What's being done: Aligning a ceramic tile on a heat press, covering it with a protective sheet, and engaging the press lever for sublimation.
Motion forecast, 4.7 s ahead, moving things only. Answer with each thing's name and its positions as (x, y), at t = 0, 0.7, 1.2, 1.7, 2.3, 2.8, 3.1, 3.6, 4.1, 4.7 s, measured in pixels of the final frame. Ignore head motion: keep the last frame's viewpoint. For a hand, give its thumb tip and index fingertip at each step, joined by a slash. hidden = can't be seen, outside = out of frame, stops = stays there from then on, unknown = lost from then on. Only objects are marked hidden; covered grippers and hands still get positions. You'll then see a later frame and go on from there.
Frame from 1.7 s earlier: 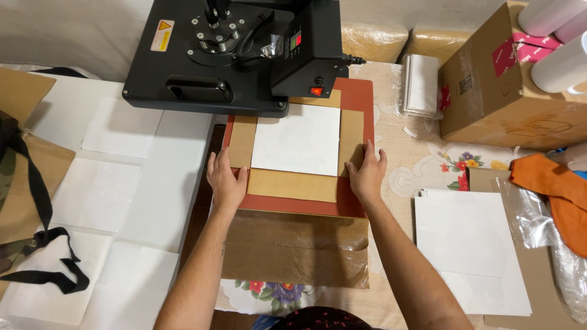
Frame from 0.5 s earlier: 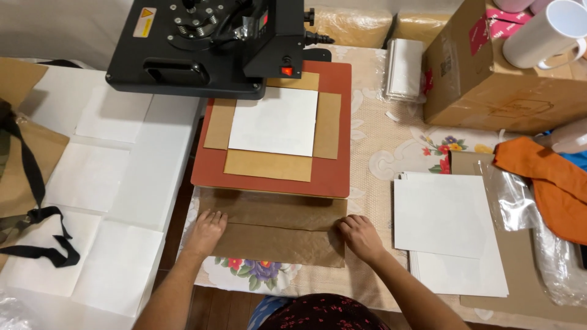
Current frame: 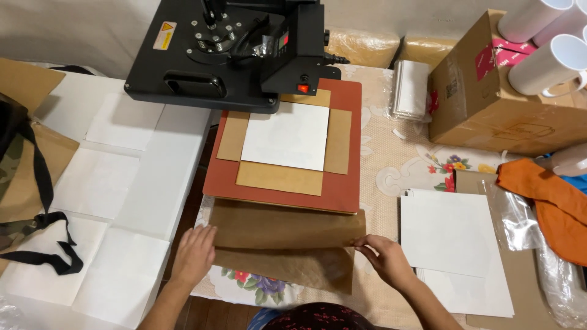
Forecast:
brown protective sheet: (284, 244) (276, 199) (261, 191) (300, 184) (331, 179) (276, 216) (263, 211) (248, 194) (256, 178) (274, 154)
left hand: (213, 246)/(216, 229) (190, 148)/(187, 146) (233, 157)/(226, 154) (181, 213)/(199, 183) (253, 245)/(253, 238) (205, 270)/(210, 258) (190, 257)/(198, 243) (172, 232)/(181, 221) (178, 214)/(183, 199) (200, 167)/(197, 157)
right hand: (356, 249)/(356, 247) (383, 148)/(385, 146) (339, 186)/(362, 141) (386, 175)/(388, 176) (445, 154)/(441, 145) (361, 168)/(357, 171) (349, 158)/(350, 165) (339, 146)/(339, 153) (341, 130)/(339, 134) (349, 101)/(350, 105)

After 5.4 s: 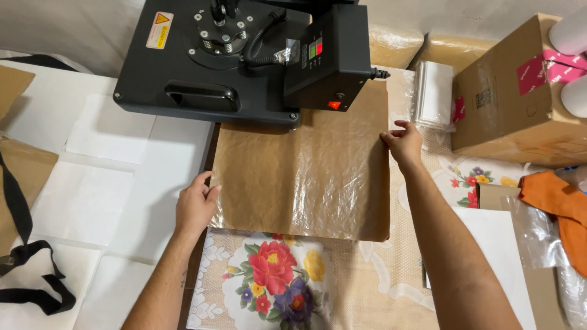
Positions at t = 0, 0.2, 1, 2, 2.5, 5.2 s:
brown protective sheet: (303, 167) (301, 166) (295, 179) (295, 179) (295, 179) hidden
black heat press swing head with lever: (220, 50) (220, 50) (220, 50) (213, 58) (244, 121) (311, 146)
left hand: (218, 189)/(211, 175) (214, 196)/(204, 181) (209, 206)/(204, 198) (136, 204)/(134, 194) (173, 115)/(158, 95) (226, 123)/(227, 85)
right hand: (384, 134)/(398, 123) (386, 137)/(401, 124) (394, 114)/(416, 103) (175, 121)/(196, 105) (273, 173)/(290, 167) unknown

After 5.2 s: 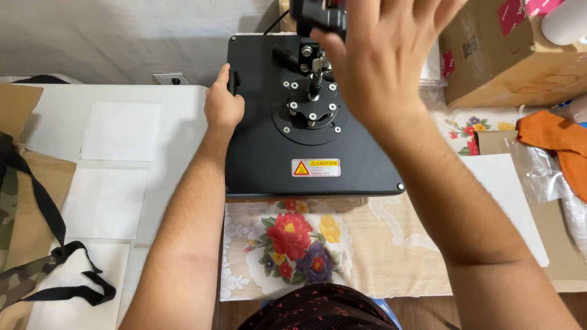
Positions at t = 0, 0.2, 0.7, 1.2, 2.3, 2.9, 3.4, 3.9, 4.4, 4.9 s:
black heat press swing head with lever: (312, 114) (312, 115) (315, 119) (314, 118) (320, 113) (331, 111) (317, 121) (327, 116) (319, 115) (322, 113)
left hand: (229, 99)/(225, 64) (230, 100)/(225, 66) (236, 102)/(227, 73) (236, 100)/(229, 72) (237, 98)/(226, 73) (235, 222)/(211, 208) (221, 307)/(218, 290) (234, 110)/(211, 95) (237, 97)/(219, 88) (236, 98)/(225, 93)

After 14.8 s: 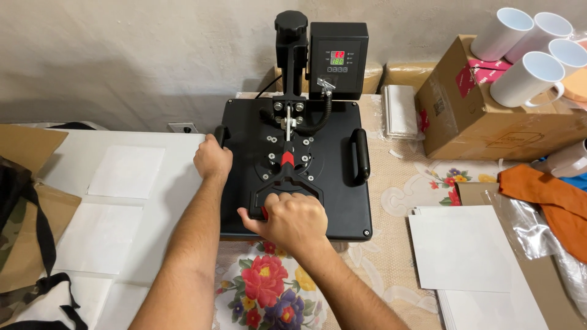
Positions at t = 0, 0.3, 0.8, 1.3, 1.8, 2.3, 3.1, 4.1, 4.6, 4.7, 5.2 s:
left hand: (222, 150)/(215, 146) (222, 150)/(216, 147) (222, 149)/(216, 148) (222, 149)/(215, 147) (222, 149)/(216, 147) (223, 149)/(215, 147) (224, 146)/(216, 146) (219, 132)/(216, 145) (205, 127)/(213, 142) (207, 129)/(213, 142) (224, 132)/(205, 122)

